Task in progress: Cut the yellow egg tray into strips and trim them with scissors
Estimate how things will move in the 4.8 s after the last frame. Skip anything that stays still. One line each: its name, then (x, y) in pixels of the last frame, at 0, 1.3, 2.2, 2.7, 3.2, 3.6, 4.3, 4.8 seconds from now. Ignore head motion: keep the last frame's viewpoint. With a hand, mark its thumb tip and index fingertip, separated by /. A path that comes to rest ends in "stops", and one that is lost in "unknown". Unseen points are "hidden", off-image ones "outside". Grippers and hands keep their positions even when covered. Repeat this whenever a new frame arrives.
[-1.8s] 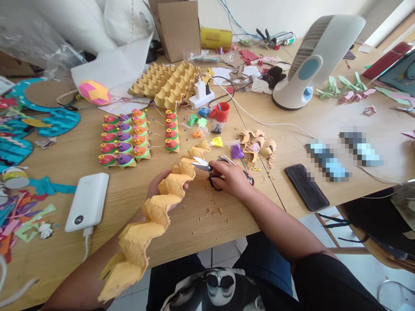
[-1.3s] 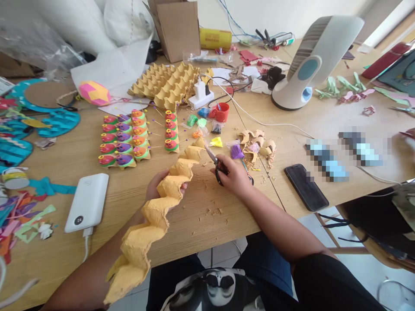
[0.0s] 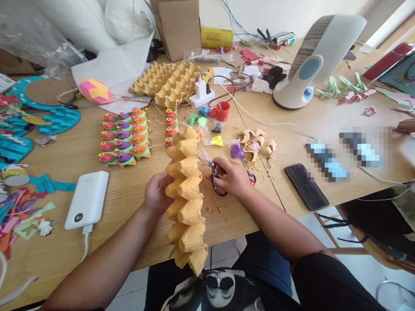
black-handled scissors: (213, 168) (212, 170) (211, 167) (214, 170) (220, 164) (228, 160) stops
left hand: (168, 170)/(175, 158) (174, 173)/(182, 161) (174, 170)/(183, 162) (174, 170)/(182, 165) (170, 168)/(173, 155) (178, 171)/(180, 156) stops
right hand: (206, 176)/(209, 166) (200, 179)/(206, 173) (201, 171)/(207, 172) (204, 172)/(212, 174) (203, 171)/(211, 166) (205, 169)/(218, 158) stops

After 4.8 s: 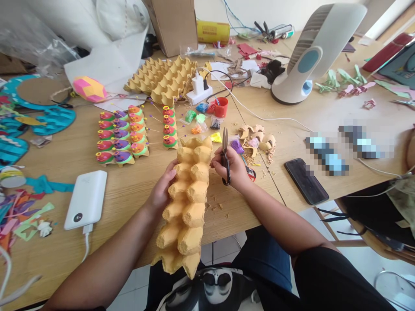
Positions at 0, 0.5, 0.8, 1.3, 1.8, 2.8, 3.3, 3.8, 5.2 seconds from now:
yellow egg tray strip: (185, 202) (185, 203) (184, 202) (185, 202) (184, 196) (184, 193) (189, 194) (190, 193) (194, 185)
black-handled scissors: (226, 156) (224, 157) (224, 157) (224, 158) (213, 163) stops
left hand: (178, 169)/(179, 154) (179, 170)/(181, 156) (177, 167)/(180, 154) (176, 168)/(179, 153) (167, 166)/(169, 152) (167, 164)/(167, 152) (168, 167)/(172, 153) (169, 167)/(174, 154) (173, 169)/(175, 154)
right hand: (207, 165)/(216, 155) (208, 167)/(212, 155) (208, 164)/(214, 156) (204, 165)/(213, 158) (201, 174)/(206, 159) (203, 172)/(205, 164) (205, 173)/(203, 161) (205, 172)/(203, 161) (205, 169)/(206, 165)

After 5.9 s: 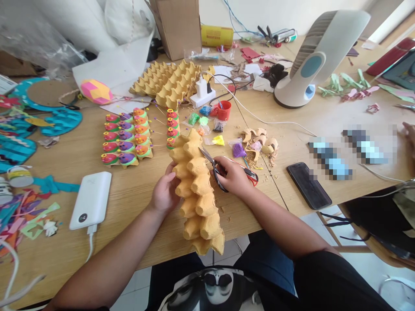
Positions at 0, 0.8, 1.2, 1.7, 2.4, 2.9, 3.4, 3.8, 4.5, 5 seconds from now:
yellow egg tray strip: (195, 189) (197, 188) (197, 188) (195, 189) (189, 196) (189, 197) (188, 195) (185, 189) (191, 191) (192, 195)
left hand: (176, 172)/(177, 158) (176, 173)/(178, 159) (176, 172)/(179, 161) (175, 172)/(177, 156) (170, 168)/(176, 157) (170, 169)/(173, 156) (168, 168)/(170, 157) (166, 169)/(162, 154) (171, 169)/(171, 154) (172, 170)/(175, 158)
right hand: (212, 172)/(208, 165) (211, 172)/(209, 164) (210, 171)/(209, 164) (205, 171)/(211, 171) (211, 164)/(211, 169) (206, 174)/(209, 170) (208, 174)/(209, 166) (214, 169)/(215, 161) (204, 174)/(209, 173) (207, 174)/(207, 168)

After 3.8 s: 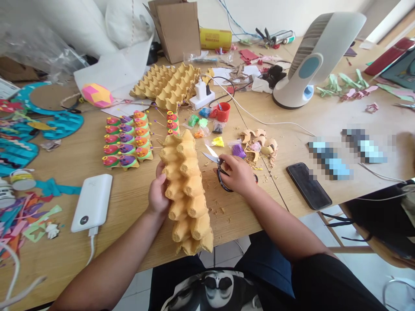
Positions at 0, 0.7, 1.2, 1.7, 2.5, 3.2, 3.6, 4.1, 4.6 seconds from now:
yellow egg tray strip: (185, 190) (191, 193) (192, 197) (196, 196) (199, 195) (196, 194) (167, 202) (131, 211) (123, 212)
left hand: (166, 171)/(162, 156) (170, 170)/(171, 156) (172, 172)/(175, 160) stops
right hand: (214, 170)/(214, 162) (204, 175)/(209, 174) (207, 175)/(207, 169) (207, 174)/(207, 168) (210, 174)/(208, 168) (203, 170)/(209, 170) (206, 170)/(211, 163) (204, 174)/(209, 164) (207, 171)/(211, 164)

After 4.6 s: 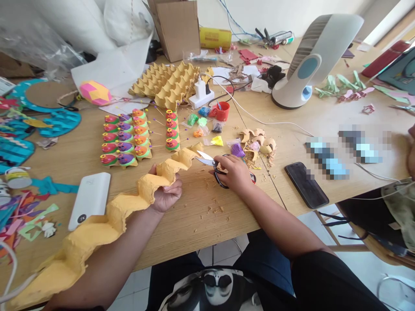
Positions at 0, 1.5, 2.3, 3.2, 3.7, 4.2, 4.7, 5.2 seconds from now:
yellow egg tray strip: (121, 210) (120, 211) (120, 211) (130, 213) (126, 214) (158, 202) (186, 192) (188, 188)
right hand: (206, 169)/(210, 163) (205, 172)/(211, 165) (205, 173)/(211, 167) (204, 175)/(209, 166) (205, 174)/(211, 168) (205, 171)/(213, 167) (205, 175)/(210, 166) (203, 177)/(209, 172)

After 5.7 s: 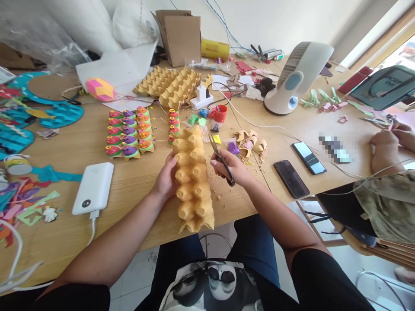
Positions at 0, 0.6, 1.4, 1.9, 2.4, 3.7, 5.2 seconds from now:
yellow egg tray strip: (193, 178) (193, 182) (191, 187) (188, 188) (190, 189) (193, 182) (192, 184)
black-handled scissors: (220, 160) (226, 208) (223, 209) (222, 209) (225, 187) (229, 190) (215, 197)
left hand: (179, 156)/(181, 149) (180, 155)/(185, 152) (180, 156)/(193, 158) (179, 156)/(192, 158) (182, 158)/(192, 155) (180, 158)/(183, 150) (177, 157)/(184, 155)
right hand: (204, 164)/(213, 162) (212, 210)/(217, 203) (209, 215)/(214, 205) (209, 213)/(212, 205) (205, 195)/(219, 181) (212, 195)/(222, 183) (207, 199)/(208, 193)

